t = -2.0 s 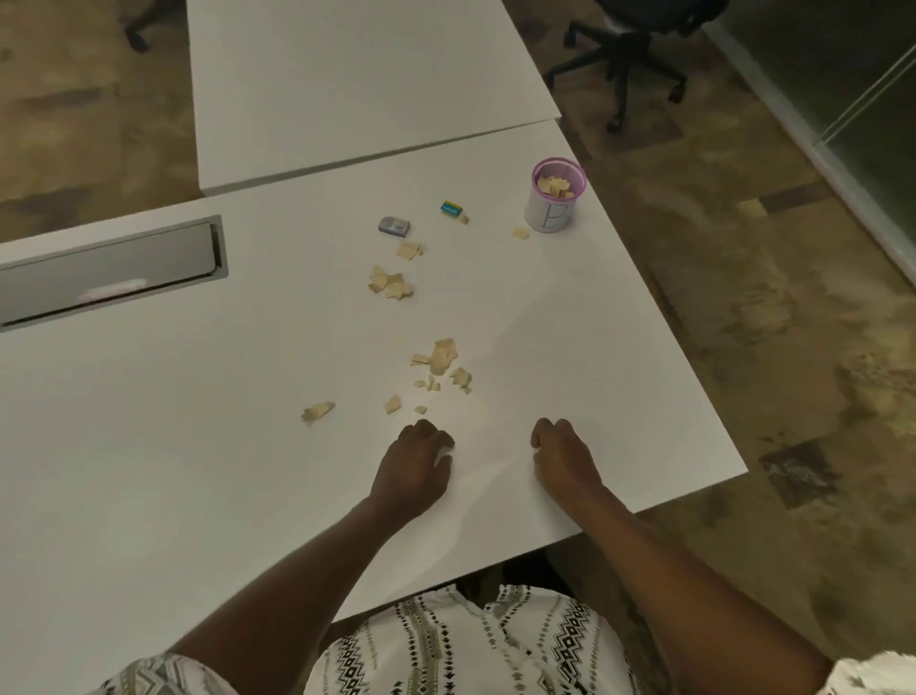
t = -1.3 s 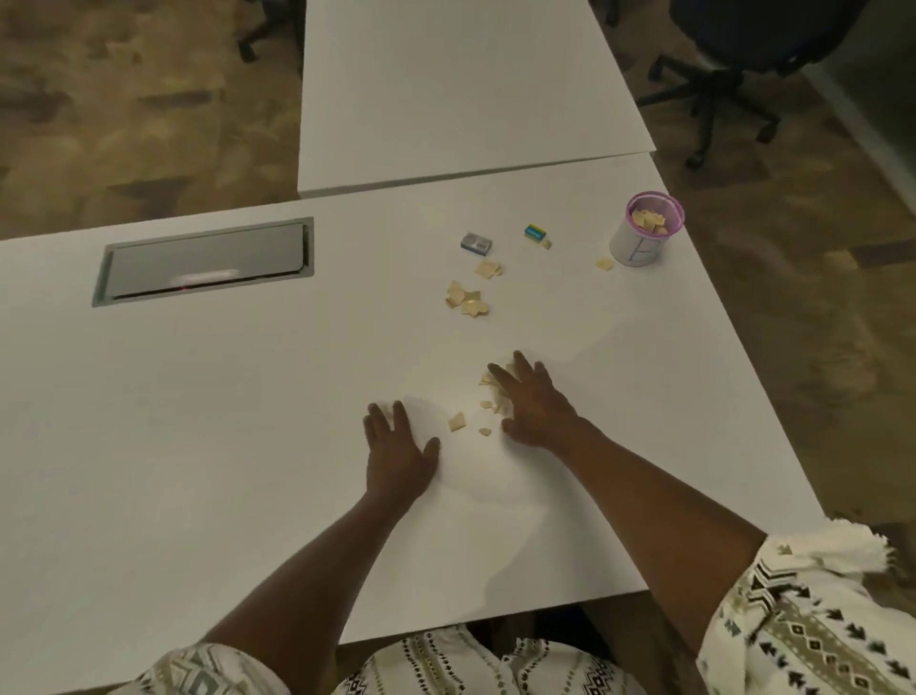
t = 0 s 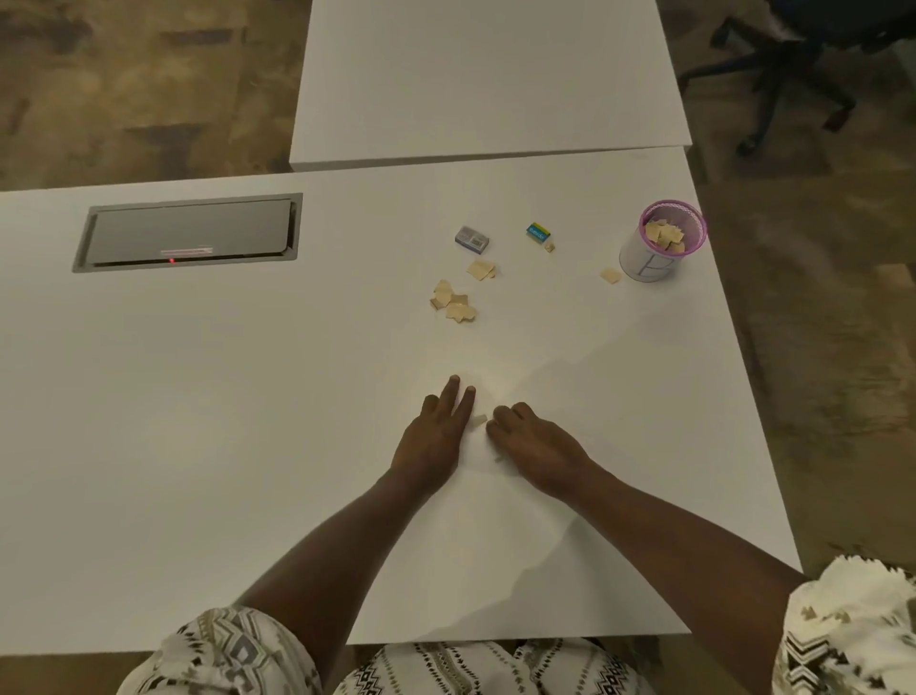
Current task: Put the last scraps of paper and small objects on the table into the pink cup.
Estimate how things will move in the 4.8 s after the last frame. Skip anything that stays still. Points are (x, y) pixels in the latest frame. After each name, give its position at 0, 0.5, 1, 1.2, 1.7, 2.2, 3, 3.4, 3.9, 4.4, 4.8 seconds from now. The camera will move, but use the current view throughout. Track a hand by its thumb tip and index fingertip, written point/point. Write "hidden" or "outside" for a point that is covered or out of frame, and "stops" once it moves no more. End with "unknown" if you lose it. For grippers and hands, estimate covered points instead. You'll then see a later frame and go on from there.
pile of beige paper scraps: hidden hidden (588, 326) (648, 268) (688, 212) (675, 222) hidden hidden hidden hidden hidden
crumpled beige paper scrap: hidden hidden hidden (589, 259) (681, 204) hidden hidden hidden hidden hidden hidden
cluster of beige paper scraps: (452, 302) (452, 302) (452, 302) (452, 302) (452, 302) (452, 302) (457, 307) hidden hidden hidden (472, 405)
folded beige paper scrap: (482, 269) (482, 269) (482, 269) (482, 269) (482, 269) (482, 269) (482, 269) (485, 269) (492, 292) (503, 381) (469, 382)
left hand: (446, 430)/(466, 384) (470, 429)/(472, 417) (495, 341)/(513, 334) (573, 269)/(588, 261) (662, 225)/(670, 212) (595, 261)/(604, 243) (469, 319)/(443, 288) (485, 308)/(475, 263) (476, 330)/(486, 295) (502, 421)/(498, 385) (508, 461)/(466, 396)
right hand: (512, 444)/(502, 436) (540, 403)/(528, 403) (585, 329)/(581, 319) (643, 269)/(643, 260) (698, 220)/(690, 204) (658, 272)/(648, 242) (580, 309)/(595, 268) (549, 293)/(557, 247) (555, 310)/(543, 296) (534, 409)/(521, 377) (523, 424)/(485, 382)

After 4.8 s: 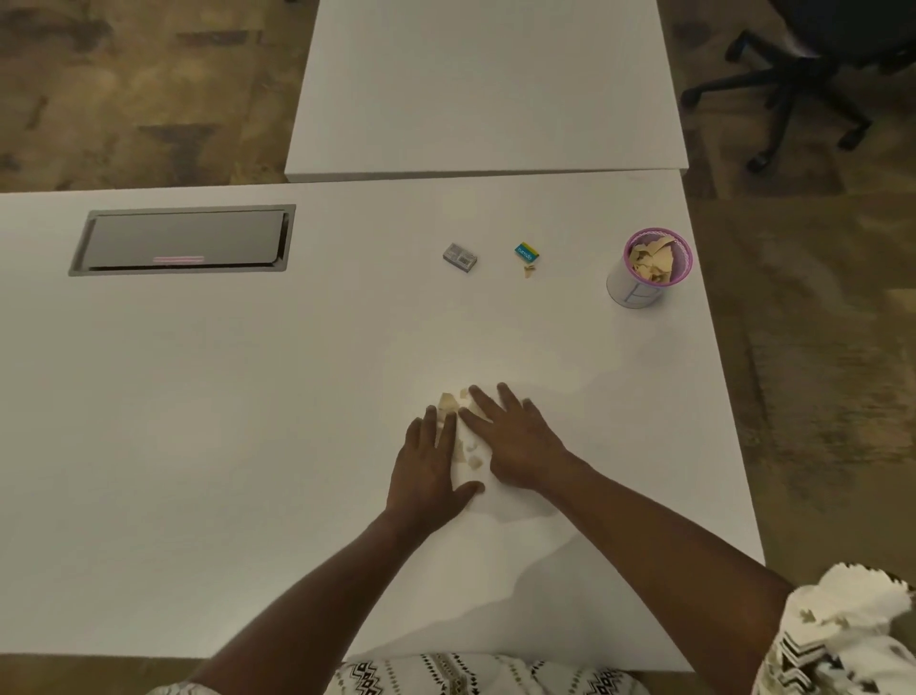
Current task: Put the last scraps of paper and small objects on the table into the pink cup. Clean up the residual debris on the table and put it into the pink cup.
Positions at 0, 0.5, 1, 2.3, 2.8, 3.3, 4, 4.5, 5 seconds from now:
small grey box: (459, 257) (459, 257) (459, 257) (459, 257) (459, 257) (459, 257) (471, 292) (479, 318) (571, 280)
cluster of beige paper scraps: (449, 426) (460, 424) hidden (665, 251) (640, 257) (645, 258) (651, 259) (651, 259) hidden
tiny beige paper scrap: (530, 269) (530, 269) (530, 269) (530, 269) (530, 269) (530, 269) hidden hidden (624, 261)
left hand: (481, 485)/(444, 417) (452, 465)/(463, 403) (454, 439)/(460, 426) (638, 247)/(669, 239) (620, 243)/(642, 235) (492, 341)/(501, 334) (454, 281)/(470, 245) (468, 321)/(477, 311) (576, 288)/(576, 266)
right hand: (499, 448)/(464, 402) (498, 457)/(489, 401) (499, 469)/(482, 450) (681, 254)/(668, 250) (638, 272)/(646, 244) (630, 263)/(643, 249) (514, 276)/(505, 265) (535, 318)/(526, 322) (637, 268)/(627, 261)

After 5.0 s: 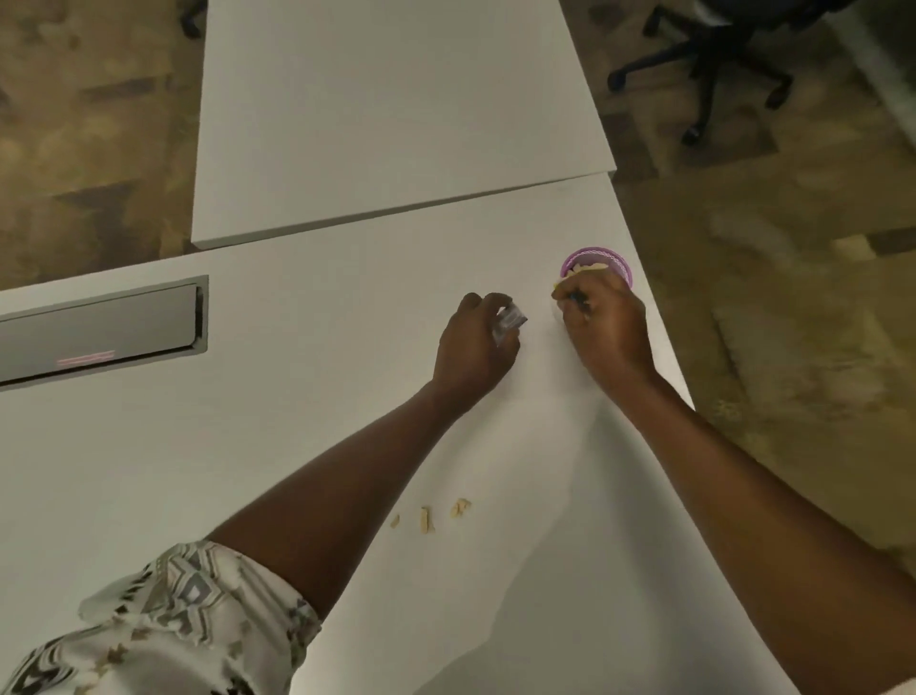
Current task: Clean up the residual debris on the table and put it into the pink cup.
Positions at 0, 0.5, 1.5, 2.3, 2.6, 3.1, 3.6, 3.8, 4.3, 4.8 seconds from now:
small grey box: (508, 320) (591, 264) (590, 287) stops
small beige paper bits: (444, 513) (444, 513) (444, 513) (424, 519) (424, 521) hidden hidden hidden (507, 465) (530, 372)
left hand: (513, 331)/(509, 306) (592, 272)/(590, 254) (539, 345)/(541, 300) (379, 542)/(381, 495) (355, 566)/(347, 508) (352, 569)/(348, 509) (352, 572)/(348, 509) (356, 571)/(348, 508) (425, 526)/(397, 467) (437, 488)/(425, 441)
right hand: (572, 301)/(560, 296) (632, 279)/(618, 270) (582, 353)/(584, 318) (444, 540)/(430, 504) (439, 485)/(424, 447) (427, 538)/(417, 535) (440, 556)/(433, 548) (450, 528)/(439, 530) (510, 457)/(502, 454) (533, 372)/(528, 373)

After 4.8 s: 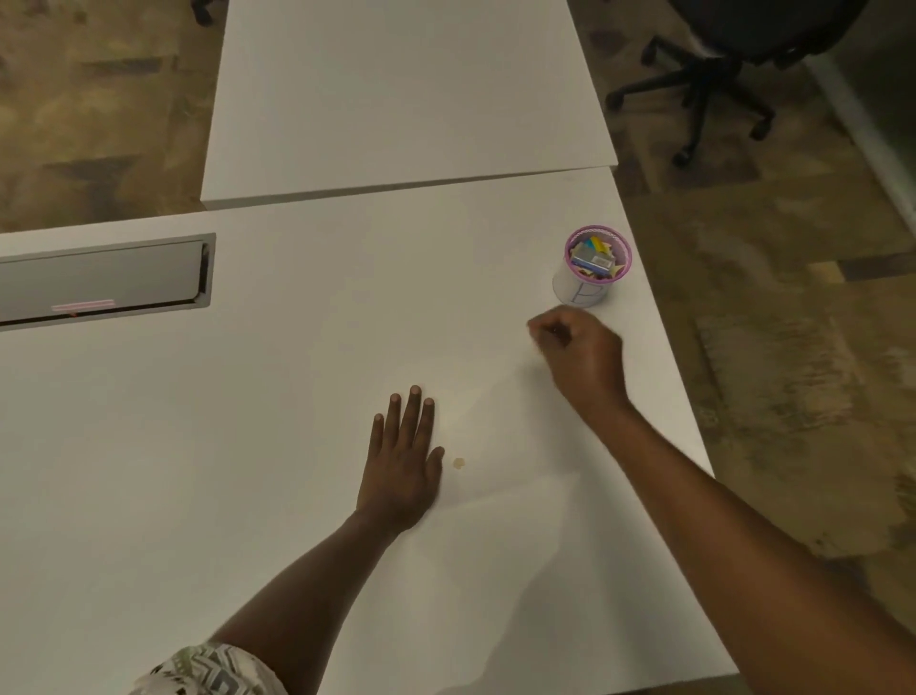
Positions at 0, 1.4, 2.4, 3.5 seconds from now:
tiny beige paper fleck: (458, 463) hidden (571, 301) hidden
left hand: (434, 448)/(425, 402) (451, 478)/(460, 455) (559, 295)/(564, 300) (462, 399)/(457, 383)
right hand: (538, 330)/(533, 331) (504, 447)/(513, 407) stops

